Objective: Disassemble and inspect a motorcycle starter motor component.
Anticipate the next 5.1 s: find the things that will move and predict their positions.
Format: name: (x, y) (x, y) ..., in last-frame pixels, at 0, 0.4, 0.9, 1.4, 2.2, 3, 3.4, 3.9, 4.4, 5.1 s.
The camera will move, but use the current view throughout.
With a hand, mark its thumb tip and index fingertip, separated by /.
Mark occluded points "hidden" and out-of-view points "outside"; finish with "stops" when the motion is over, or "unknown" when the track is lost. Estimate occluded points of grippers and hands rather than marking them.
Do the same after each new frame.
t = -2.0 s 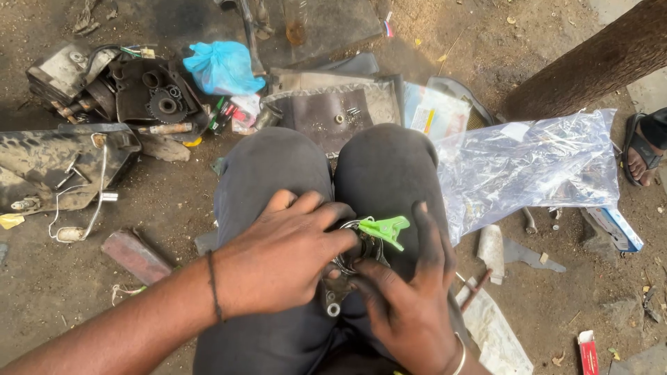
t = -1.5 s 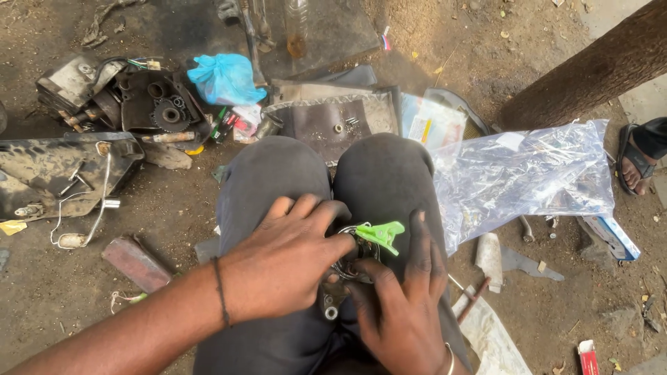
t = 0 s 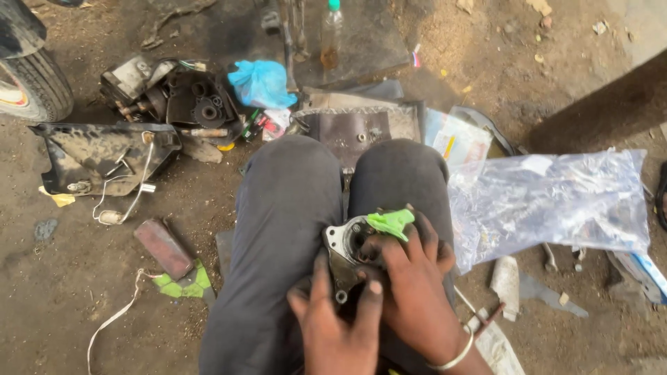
metal starter motor housing: (352, 253) (356, 249) (362, 245) (359, 254) (361, 250) (359, 249) (361, 249) (359, 251) (359, 251) (362, 229)
green clothes peg: (392, 223) (400, 220) (411, 228) (405, 247) (412, 252) (410, 247) (410, 247) (403, 250) (404, 251) (412, 252)
left hand: (379, 290)/(323, 250) (373, 274)/(330, 252) (380, 267)/(324, 236) (362, 272)/(326, 236) (365, 275)/(326, 244) (362, 269)/(327, 240) (365, 264)/(327, 237) (359, 262)/(326, 235) (360, 259)/(328, 231) (359, 254)/(330, 202)
right hand: (362, 273)/(367, 246) (379, 272)/(374, 239) (388, 270)/(382, 241) (370, 275)/(375, 259) (372, 263)/(374, 258) (367, 260)/(372, 252) (383, 270)/(395, 266) (394, 291)/(413, 287) (377, 294)/(391, 274) (416, 318)/(426, 311)

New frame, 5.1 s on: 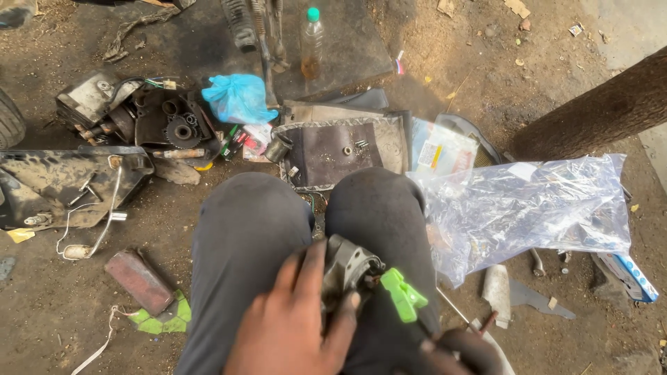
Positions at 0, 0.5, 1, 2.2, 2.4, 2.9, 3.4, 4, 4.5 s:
metal starter motor housing: (348, 271) (342, 257) (341, 267) (331, 256) (334, 251) (336, 250) (335, 247) (338, 245) (347, 247)
green clothes peg: (402, 294) (385, 302) (353, 326) (347, 326) (348, 322) (348, 321) (346, 319) (349, 318) (355, 316)
left hand: (347, 301)/(312, 242) (338, 276)/(328, 217) (332, 283)/(330, 254) (328, 301)/(297, 215) (327, 285)/(298, 218) (312, 263)/(298, 212) (329, 266)/(303, 211) (333, 264)/(311, 213) (339, 265)/(317, 210)
right hand: (410, 351)/(420, 343) (386, 337)/(424, 291) (368, 347)/(400, 298) (342, 277)/(344, 231) (343, 275)/(343, 230) (343, 273)/(346, 231) (344, 268)/(345, 227) (353, 277)/(354, 225) (377, 357)/(382, 332)

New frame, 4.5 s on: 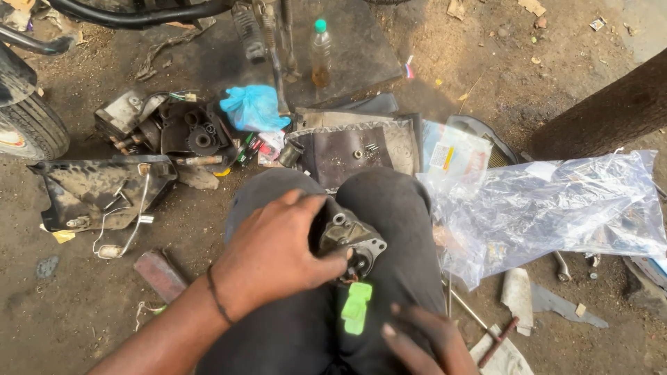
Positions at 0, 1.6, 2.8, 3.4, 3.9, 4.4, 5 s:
metal starter motor housing: (351, 242) (342, 240) (345, 234) (337, 246) (343, 237) (337, 235) (334, 233)
green clothes peg: (356, 307) hidden hidden hidden hidden outside outside
left hand: (342, 258)/(325, 207) (336, 239)/(334, 192) (337, 254)/(330, 189) (335, 281)/(327, 219) (341, 256)/(333, 196) (337, 254)/(328, 191) (330, 257)/(324, 193)

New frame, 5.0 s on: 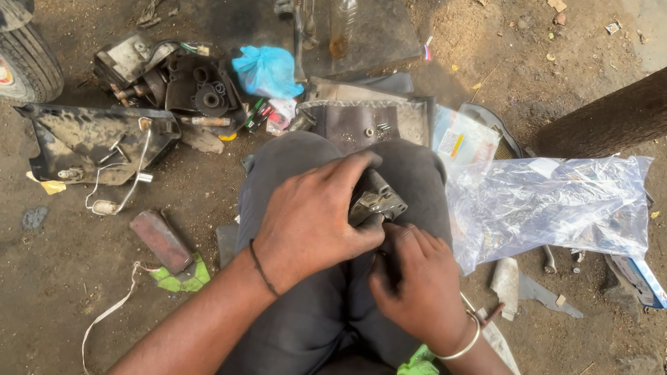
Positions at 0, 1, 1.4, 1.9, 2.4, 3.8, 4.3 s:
metal starter motor housing: (375, 201) (380, 200) (379, 198) (379, 193) (380, 187) stops
left hand: (375, 223)/(373, 157) (381, 224)/(379, 154) (380, 220)/(377, 153) (379, 217)/(377, 150) (380, 213)/(376, 144) (382, 205)/(371, 150) (375, 205)/(370, 156)
right hand: (377, 264)/(384, 228) (386, 253)/(405, 239) (388, 239)/(396, 226) (387, 235)/(390, 222) (384, 227)/(388, 220) (381, 249)/(391, 207) (375, 249)/(378, 219)

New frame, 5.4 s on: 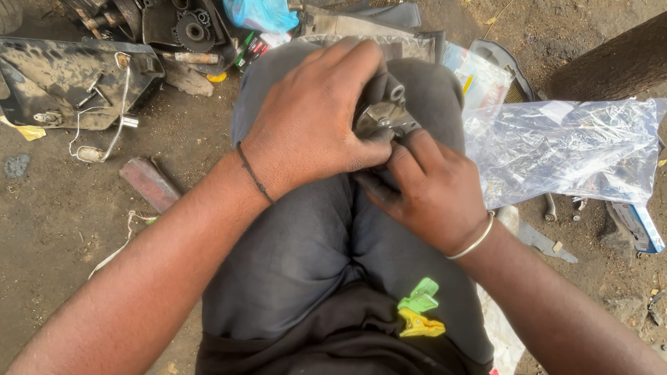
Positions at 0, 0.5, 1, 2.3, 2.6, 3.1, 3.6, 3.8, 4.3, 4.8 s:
metal starter motor housing: (386, 112) (384, 117) (386, 115) (392, 126) (393, 119) (388, 121) (379, 128) (379, 122) (376, 124) (380, 120)
left hand: (380, 135)/(368, 84) (378, 139)/(369, 82) (378, 141)/(364, 88) (388, 149)/(404, 93) (381, 164)/(403, 143) (351, 172)/(392, 146) (355, 189)/(386, 149) (359, 189)/(385, 146) (353, 183)/(383, 139) (357, 177)/(381, 143)
right hand: (364, 185)/(392, 157) (381, 188)/(392, 155) (376, 182)/(391, 149) (398, 192)/(391, 160) (399, 195)/(394, 165) (397, 188)/(392, 154) (388, 193)/(389, 154) (387, 190)/(390, 153) (381, 195)/(378, 152) (383, 195)/(381, 149)

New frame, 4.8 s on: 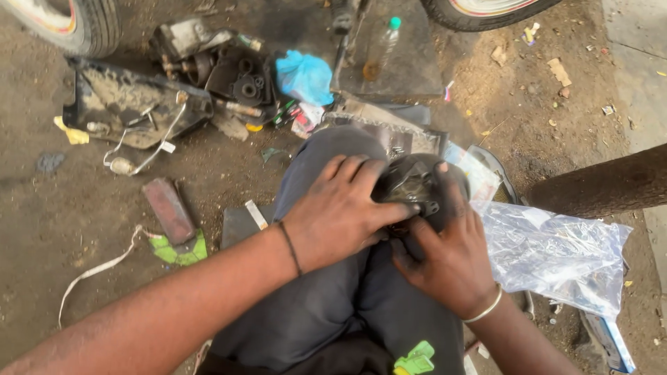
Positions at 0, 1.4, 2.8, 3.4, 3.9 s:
metal starter motor housing: (409, 190) (412, 186) (414, 182) (419, 179) (421, 179)
left hand: (384, 233)/(410, 208) (392, 225)/(412, 207) stops
right hand: (399, 253)/(406, 213) (395, 245)/(415, 208) (412, 250)/(404, 214) (410, 239)/(422, 202) (411, 234)/(425, 205)

